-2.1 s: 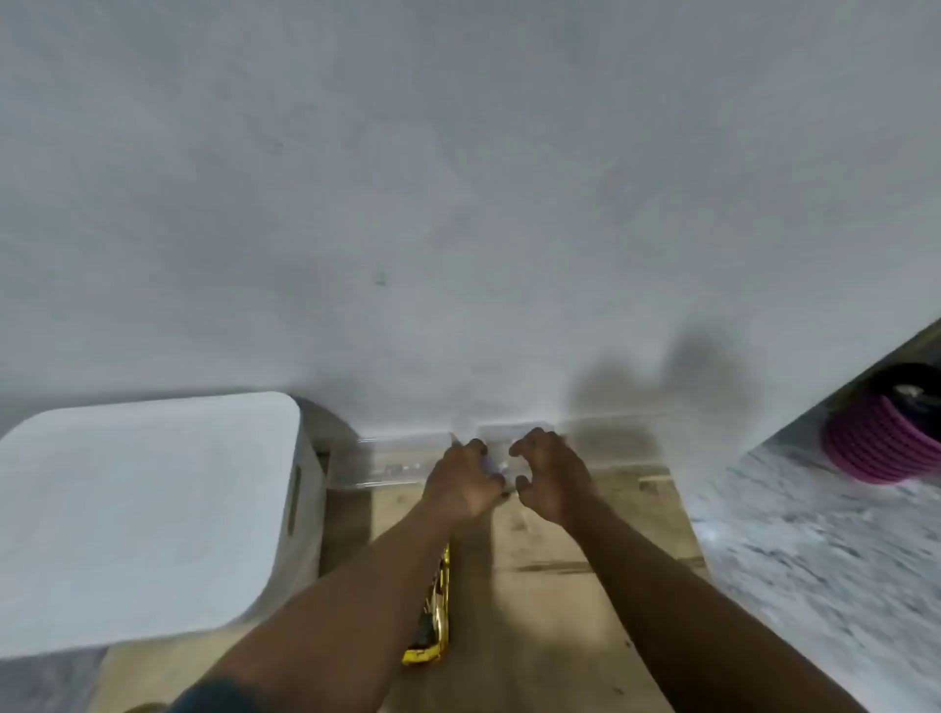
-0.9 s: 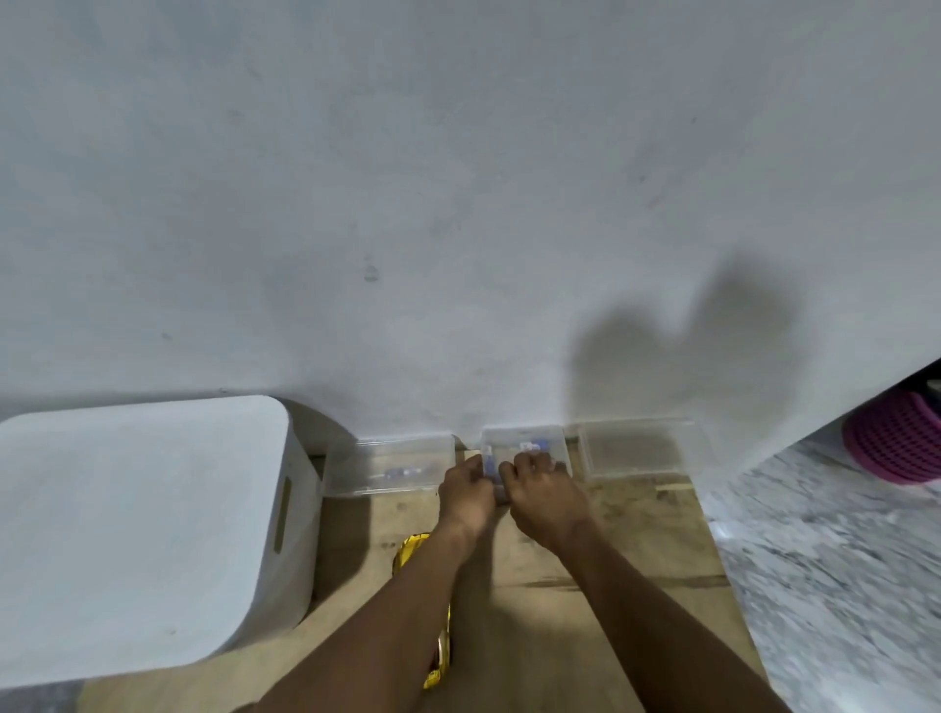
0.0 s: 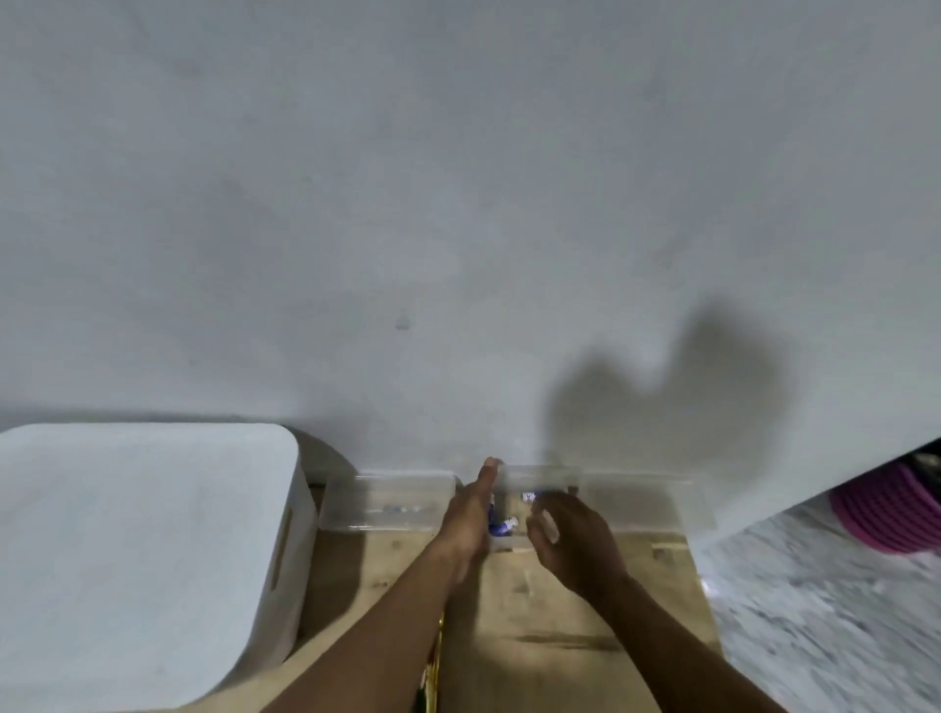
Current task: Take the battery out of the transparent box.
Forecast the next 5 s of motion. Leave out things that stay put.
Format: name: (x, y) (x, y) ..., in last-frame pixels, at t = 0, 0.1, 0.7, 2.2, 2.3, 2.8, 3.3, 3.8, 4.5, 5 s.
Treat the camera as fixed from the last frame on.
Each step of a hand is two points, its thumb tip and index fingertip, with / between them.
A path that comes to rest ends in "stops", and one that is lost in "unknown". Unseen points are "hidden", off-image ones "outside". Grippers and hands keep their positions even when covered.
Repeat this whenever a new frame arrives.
bunch of blue and white batteries: (507, 519) (507, 519) (502, 525) hidden hidden (504, 530) (513, 519) (557, 564) hidden hidden
left hand: (494, 461)/(510, 487) (494, 459)/(510, 487) (494, 458)/(517, 493) (491, 459)/(510, 486) (491, 460)/(510, 480) (491, 454)/(507, 484) (506, 462)/(515, 491) (503, 493)/(491, 475) (493, 525)/(487, 470) (493, 522)/(486, 473)
right hand: (533, 532)/(533, 520) (529, 517)/(528, 504) (511, 515)/(506, 509) (490, 522)/(489, 542) (488, 541)/(488, 548) (472, 567)/(490, 546) (487, 528)/(500, 526) (535, 519)/(558, 530) (521, 536)/(528, 492) (508, 599)/(522, 600)

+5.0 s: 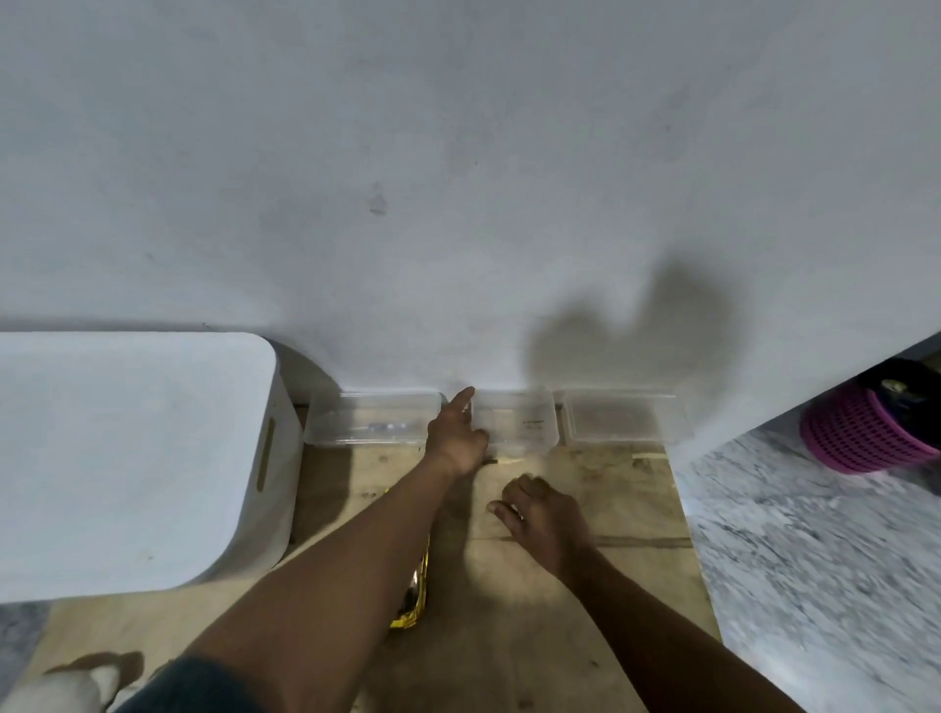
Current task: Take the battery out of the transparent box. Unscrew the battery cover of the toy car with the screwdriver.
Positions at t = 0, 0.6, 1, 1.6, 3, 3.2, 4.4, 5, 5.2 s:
bunch of blue and white batteries: hidden (515, 521) (520, 512) (529, 498) stops
long transparent plastic box: (373, 419) (373, 419) (373, 419) (386, 420) (401, 418) (402, 414) (390, 426) stops
clear-handled screwdriver: (381, 426) (381, 426) (381, 426) (381, 426) (381, 426) (381, 426) (467, 469) (484, 493) (469, 507)
gold toy car: (413, 576) (413, 576) (413, 576) (413, 576) (413, 576) (413, 576) (402, 557) (401, 561) (399, 584)
left hand: (480, 434)/(472, 389) (482, 434)/(473, 390) (477, 417)/(470, 388) (362, 442)/(363, 399) (351, 389)/(366, 368) (350, 381)/(375, 365) (420, 526)/(402, 482) (411, 550)/(402, 479) (402, 554)/(410, 487)
right hand: (494, 503)/(508, 504) (497, 509)/(497, 482) (498, 507)/(497, 482) (412, 451)/(404, 429) (426, 446)/(428, 434) (421, 428)/(413, 412) (505, 443)/(507, 428) (528, 446)/(535, 427) (512, 467)/(529, 431)

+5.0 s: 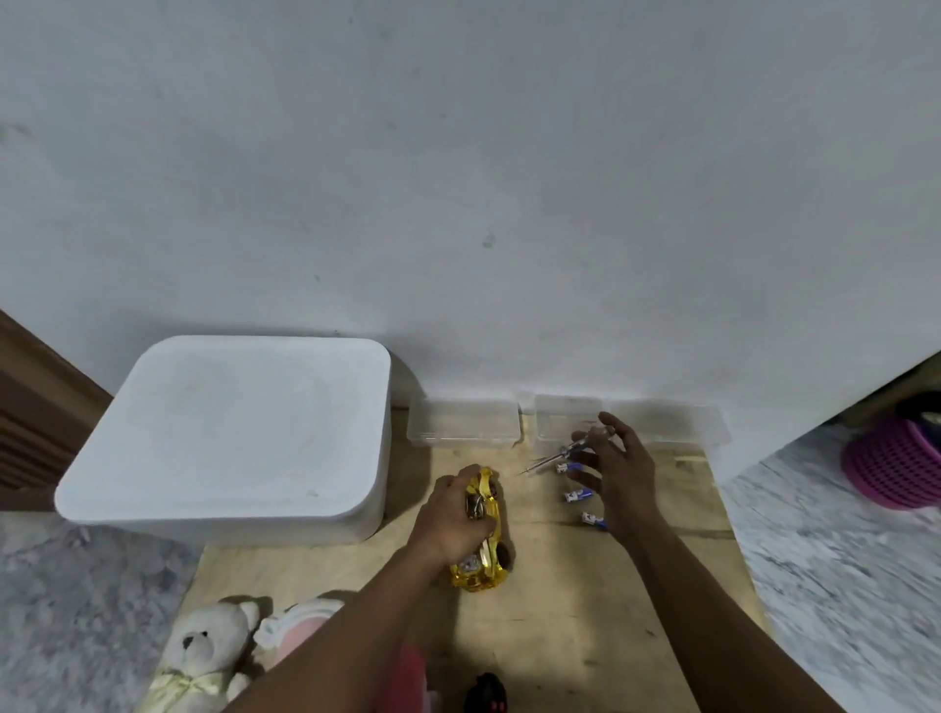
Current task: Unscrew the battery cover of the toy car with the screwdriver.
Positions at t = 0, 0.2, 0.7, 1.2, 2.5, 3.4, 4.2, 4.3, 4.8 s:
clear-handled screwdriver: (566, 451) (558, 458) (523, 494) (472, 625) outside outside outside outside outside
gold toy car: (481, 531) (486, 541) (446, 559) (415, 618) (396, 667) (387, 666) (393, 668) (394, 667) (380, 667)
left hand: (492, 519)/(480, 463) (489, 515)/(494, 462) (458, 520)/(456, 518) (377, 630)/(398, 600) (362, 705)/(371, 640) (351, 698)/(355, 651) (361, 710)/(370, 647) (364, 701)/(367, 647) (348, 698)/(350, 649)
right hand: (591, 430)/(596, 415) (580, 444)/(592, 418) (555, 459)/(572, 424) (510, 552)/(564, 476) (472, 620)/(515, 569) (457, 632)/(493, 582) (437, 641)/(488, 608) (417, 657)/(472, 618) (400, 651)/(435, 596)

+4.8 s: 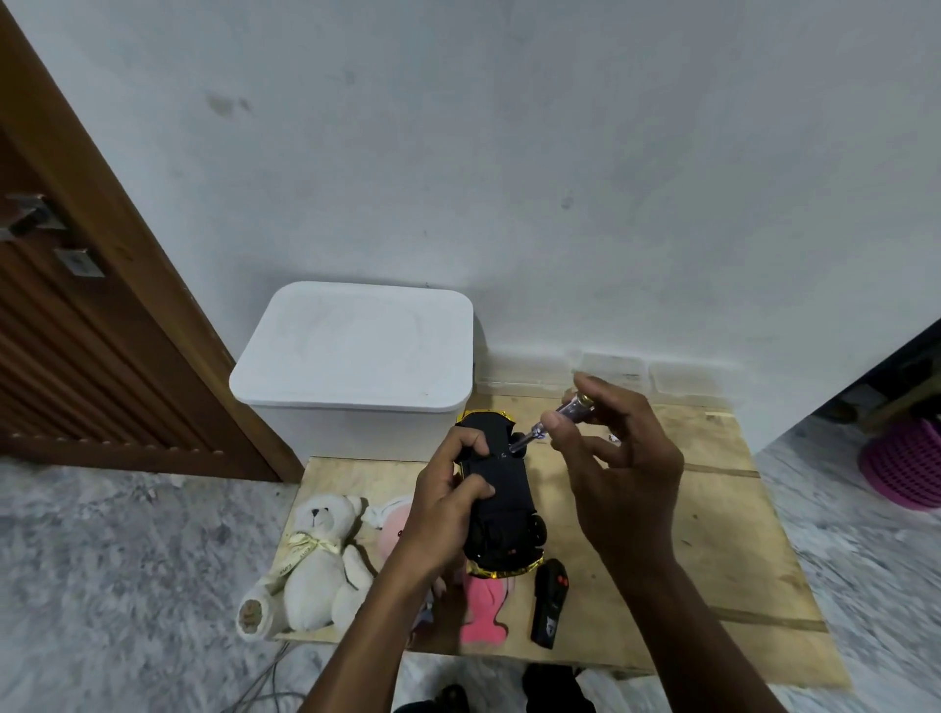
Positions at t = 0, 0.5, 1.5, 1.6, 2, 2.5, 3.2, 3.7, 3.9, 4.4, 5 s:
clear-handled screwdriver: (554, 422) (537, 408) (536, 411) (538, 413) (540, 412) (540, 415) (542, 425) (549, 421) (549, 422) stops
left hand: (491, 487)/(488, 461) (477, 481)/(478, 456) (471, 485)/(471, 459) (473, 485)/(473, 458) (475, 484)/(476, 457) (478, 487)/(478, 462) (477, 491)/(477, 465) stops
right hand: (552, 417)/(583, 370) (539, 406)/(553, 354) (538, 413)/(556, 352) (527, 412)/(551, 359) (533, 414)/(558, 358) (543, 419)/(559, 353) (532, 426)/(556, 365) (552, 424)/(579, 357) (540, 425)/(565, 364) (540, 426)/(557, 369) (538, 424)/(558, 367)

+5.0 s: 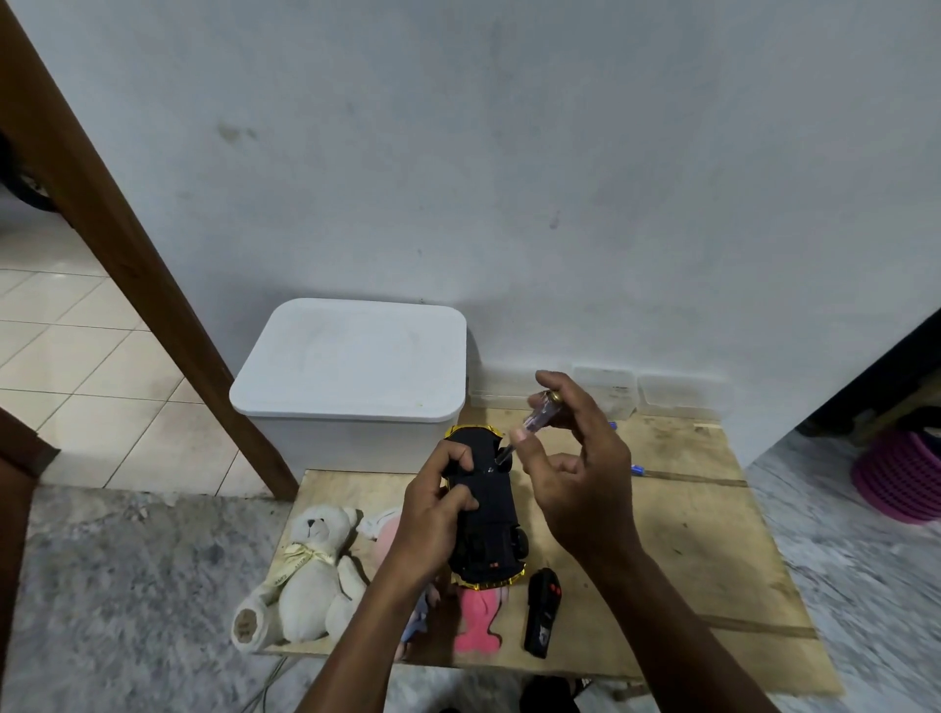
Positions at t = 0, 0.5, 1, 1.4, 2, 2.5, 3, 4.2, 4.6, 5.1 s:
clear-handled screwdriver: (529, 428) (537, 427) (535, 423) (534, 423) (528, 422) (525, 416) stops
right hand: (526, 427)/(543, 372) (534, 425)/(549, 368) (540, 427)/(557, 361) (540, 428)/(553, 362) (519, 422)/(530, 365) (528, 416)/(538, 352) (526, 420)/(539, 352) (508, 421)/(524, 350) (517, 417)/(526, 348) (512, 419)/(529, 358)

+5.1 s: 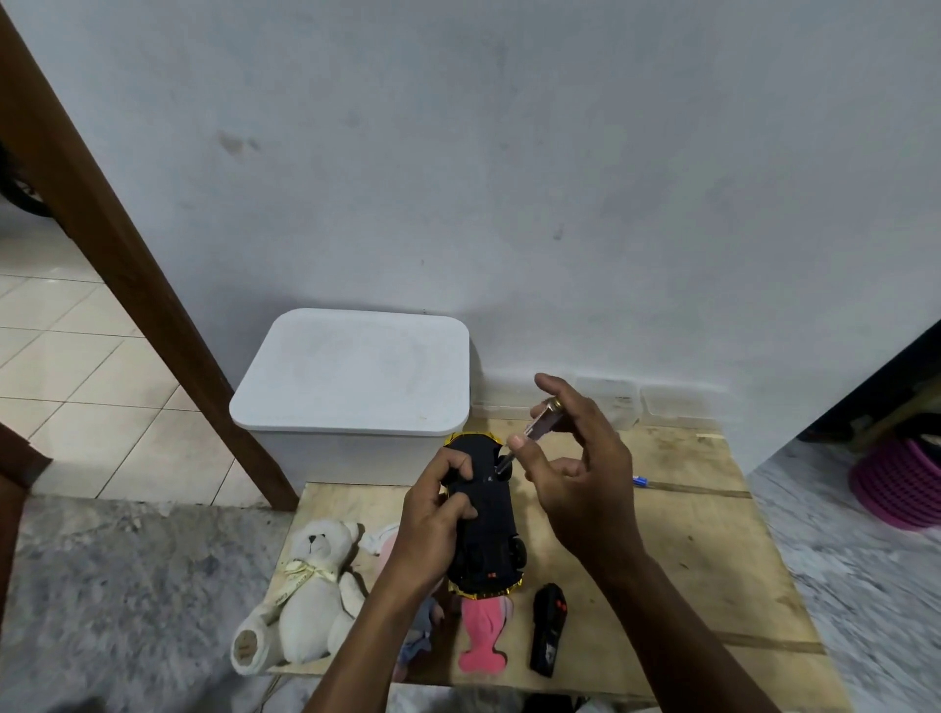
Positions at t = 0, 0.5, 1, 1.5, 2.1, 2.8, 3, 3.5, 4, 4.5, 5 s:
clear-handled screwdriver: (531, 435) (530, 437) (536, 436) (541, 442) (553, 446) (563, 451) (563, 448) (560, 444) (557, 448) (557, 443) (615, 456)
gold toy car: (482, 515) (482, 516) (485, 520) (488, 523) (496, 526) (504, 530) (503, 530) (501, 529) (500, 528) (499, 524) (507, 514)
left hand: (469, 511)/(468, 485) (469, 511)/(468, 488) (472, 517)/(472, 493) (474, 518)/(476, 494) (483, 522)/(483, 496) (489, 524)/(491, 499) (489, 524)/(492, 501) (487, 524)/(489, 500) (486, 521)/(486, 498) (485, 517)/(486, 494) (495, 511)/(494, 487)
right hand: (521, 437)/(540, 377) (532, 437)/(547, 371) (540, 440)/(559, 371) (533, 443)/(557, 381) (548, 444)/(570, 386) (558, 450)/(582, 389) (565, 449)/(586, 386) (564, 448)/(584, 382) (547, 446)/(573, 383) (549, 446)/(579, 375) (612, 447)/(635, 413)

